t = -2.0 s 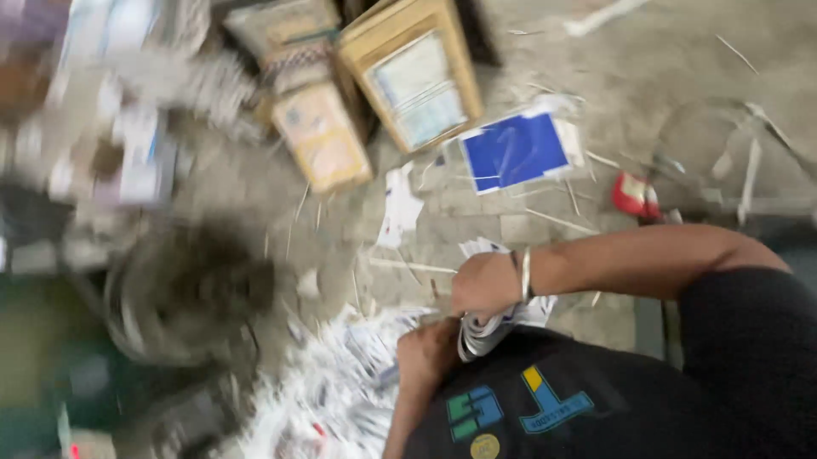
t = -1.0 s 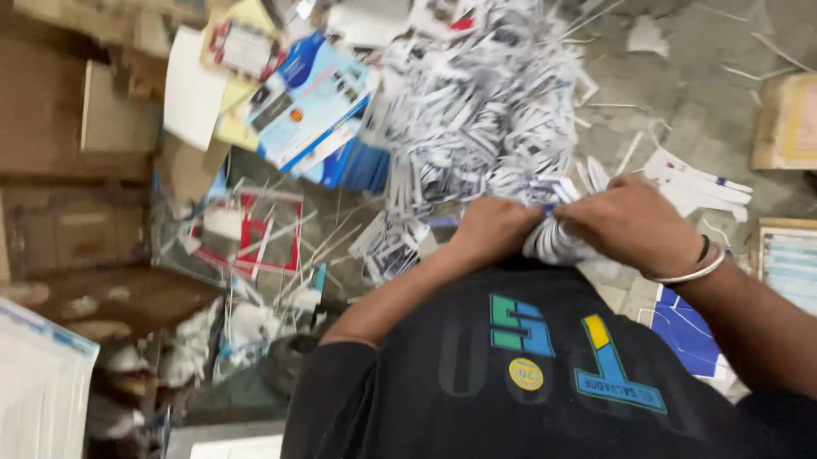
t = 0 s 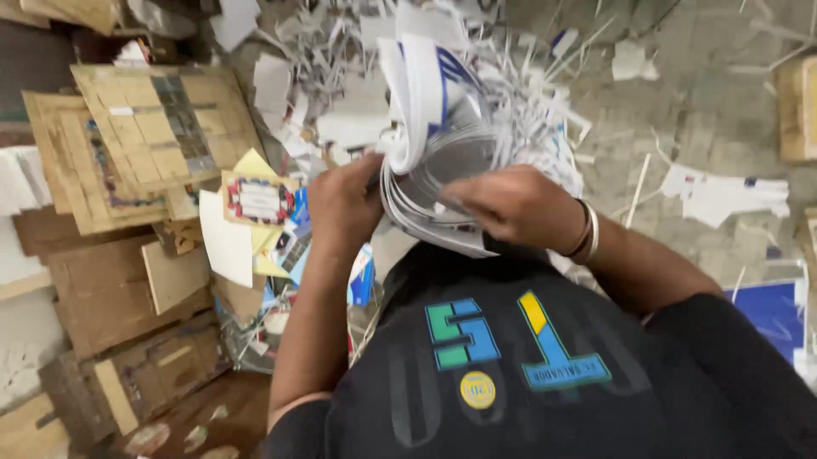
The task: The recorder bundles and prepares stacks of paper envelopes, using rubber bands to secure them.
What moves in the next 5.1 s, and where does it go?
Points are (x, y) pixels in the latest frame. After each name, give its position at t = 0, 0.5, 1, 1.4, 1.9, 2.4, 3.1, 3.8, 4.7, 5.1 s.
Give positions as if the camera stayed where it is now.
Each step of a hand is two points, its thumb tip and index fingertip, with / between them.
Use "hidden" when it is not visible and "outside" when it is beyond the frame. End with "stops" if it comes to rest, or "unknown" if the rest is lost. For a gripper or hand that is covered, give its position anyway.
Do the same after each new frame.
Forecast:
stack of blue-and-white envelope blanks: (415, 172) (511, 178) (521, 213) (530, 210) (535, 209) (548, 209) (548, 187) (534, 176) (510, 188) (518, 204)
bundle of white paper trim strips: (440, 153) (545, 202) (542, 244) (553, 245) (560, 253) (588, 245) (617, 240) (619, 233) (536, 248) (533, 254)
left hand: (391, 179)/(389, 166) (484, 187)/(479, 186) (522, 225)/(515, 222) (530, 224)/(526, 222) (539, 235)/(524, 219) (546, 233)/(529, 217) (569, 221)/(548, 201) (561, 201)/(541, 186) (520, 200)/(508, 194) (509, 219)/(513, 217)
right hand: (467, 226)/(449, 205) (528, 223)/(513, 175) (550, 263)/(547, 240) (564, 258)/(559, 240) (562, 268)/(549, 249) (574, 271)/(565, 246) (545, 285)/(634, 228) (637, 251)/(667, 237) (563, 243)/(561, 220) (542, 261)/(543, 248)

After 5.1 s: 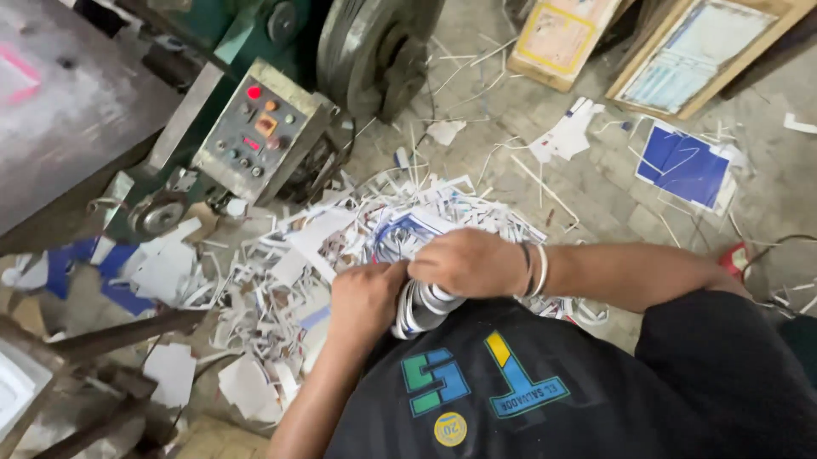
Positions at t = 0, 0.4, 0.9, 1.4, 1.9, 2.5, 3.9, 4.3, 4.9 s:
stack of blue-and-white envelope blanks: (389, 268) (386, 279) (388, 283) (382, 289) (386, 291) (388, 293) outside outside outside
bundle of white paper trim strips: (424, 283) (424, 288) (428, 289) (429, 294) (430, 294) (435, 299) hidden hidden hidden
left hand: (398, 280)/(400, 276) (402, 287)/(403, 286) (408, 296)/(409, 290) (408, 296)/(406, 291) (403, 303)/(405, 296) (408, 310)/(404, 304) outside outside outside
right hand: (433, 282)/(425, 274) (434, 289)/(418, 279) (441, 283)/(419, 271) (439, 285)/(428, 276) (451, 285)/(425, 273) (439, 291)/(429, 281) unknown

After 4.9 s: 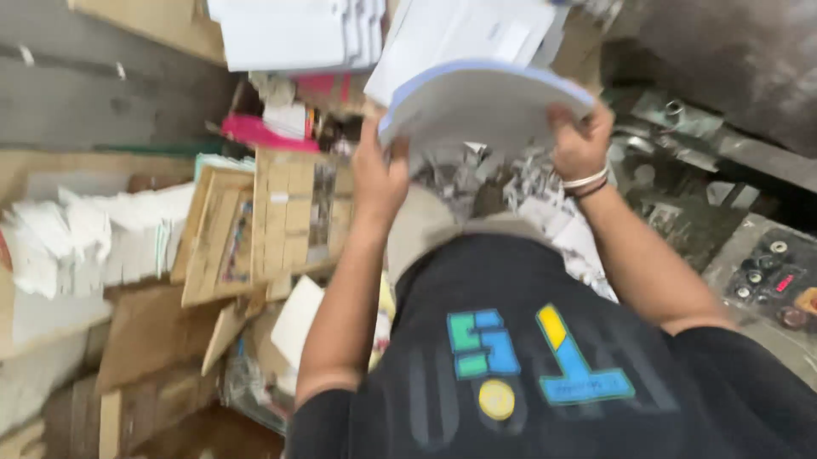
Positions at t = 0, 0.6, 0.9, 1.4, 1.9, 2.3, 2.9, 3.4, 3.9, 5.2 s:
stack of blue-and-white envelope blanks: (485, 102) outside outside (407, 48) (424, 53) (398, 58) outside outside outside outside
left hand: (405, 130)/(391, 108) (381, 13)/(383, 0) (371, 17)/outside (349, 35)/(352, 24) (384, 37)/(378, 16) (369, 35)/(369, 27) outside outside outside outside
right hand: (543, 110)/(544, 93) (458, 17)/outside outside (470, 71)/(486, 51) (467, 74)/(493, 52) (443, 70)/(454, 57) (562, 59)/(622, 41) outside outside outside

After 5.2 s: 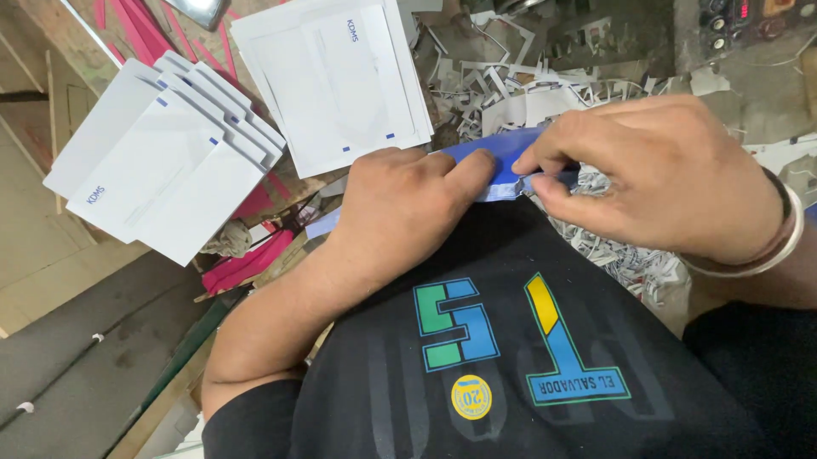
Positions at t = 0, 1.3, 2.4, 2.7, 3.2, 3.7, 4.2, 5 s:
stack of blue-and-white envelope blanks: (492, 163) (532, 167) (508, 174) (503, 169) (506, 182) (490, 194) (405, 236) (216, 218)
left hand: (464, 183)/(468, 171) (484, 177)/(497, 158) (466, 223)/(480, 210) (472, 204)/(465, 201) (454, 193)/(454, 186) (423, 207)/(413, 209) (345, 261)/(331, 249) (166, 265)/(170, 255)
right hand: (536, 187)/(537, 162) (540, 204)/(558, 185) (538, 171)/(543, 153) (525, 163)/(509, 154) (528, 187)/(514, 173) (495, 209)/(484, 193) (450, 219)/(437, 208) (232, 212)/(237, 184)

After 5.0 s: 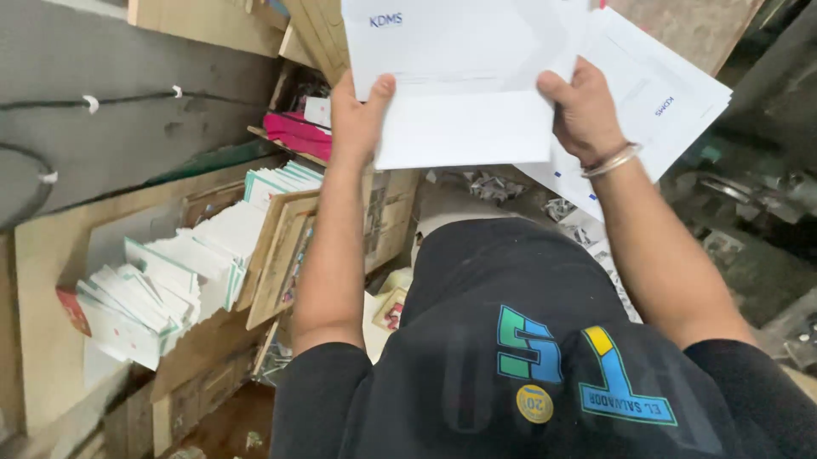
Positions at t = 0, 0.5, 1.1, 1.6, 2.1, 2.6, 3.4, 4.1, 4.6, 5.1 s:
stack of blue-and-white envelope blanks: (462, 70) (413, 97) (468, 45) stops
stack of white die-cut envelope sheets: (651, 102) (651, 102) (681, 103) (613, 115) (603, 100) (620, 120) outside outside outside outside
left hand: (389, 76)/(385, 71) (385, 143)/(336, 126) (526, 172)/(484, 162) (515, 169)/(496, 160) (522, 152)/(497, 146) (538, 145)/(488, 129) (601, 105)/(597, 92) (669, 52)/(646, 39) (793, 59)/(720, 87) outside
right hand: (541, 77)/(534, 54) (565, 154)/(608, 100) (617, 197)/(654, 149) (603, 87)/(606, 65) (606, 62)/(615, 51) (644, 126)/(653, 116) (727, 132)/(729, 122) (749, 139)/(770, 130) (760, 306)/(763, 287) (745, 389)/(749, 356)

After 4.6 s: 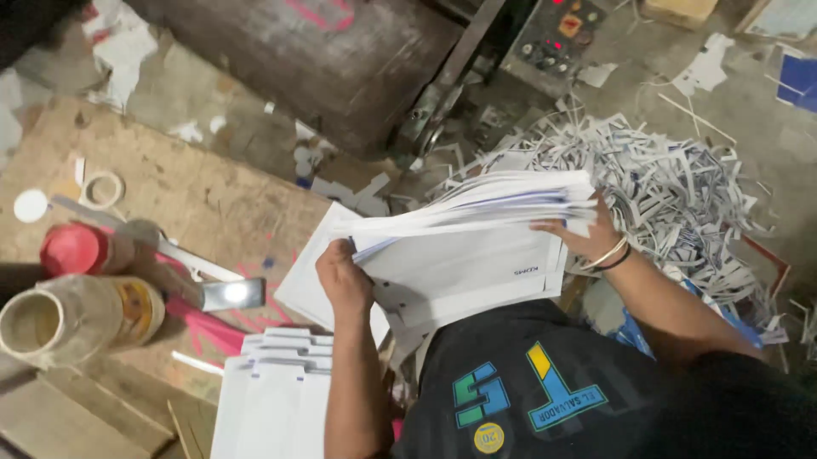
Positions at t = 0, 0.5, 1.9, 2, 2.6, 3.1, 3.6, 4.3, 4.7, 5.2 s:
stack of white die-cut envelope sheets: (466, 255) (541, 216) (579, 149) (583, 149) (582, 133) (571, 158) (598, 176) (554, 183) (515, 183) (466, 207)
left hand: (337, 241)/(354, 261) (414, 181)/(425, 217) (545, 167)/(533, 169) (535, 172)/(523, 172) (542, 168)/(523, 169) (560, 158)/(541, 161) (564, 191)/(554, 190) (534, 180)/(511, 172) (474, 198)/(441, 193) (429, 266)/(398, 251)
right hand: (556, 210)/(541, 194) (668, 180)/(630, 167) unknown

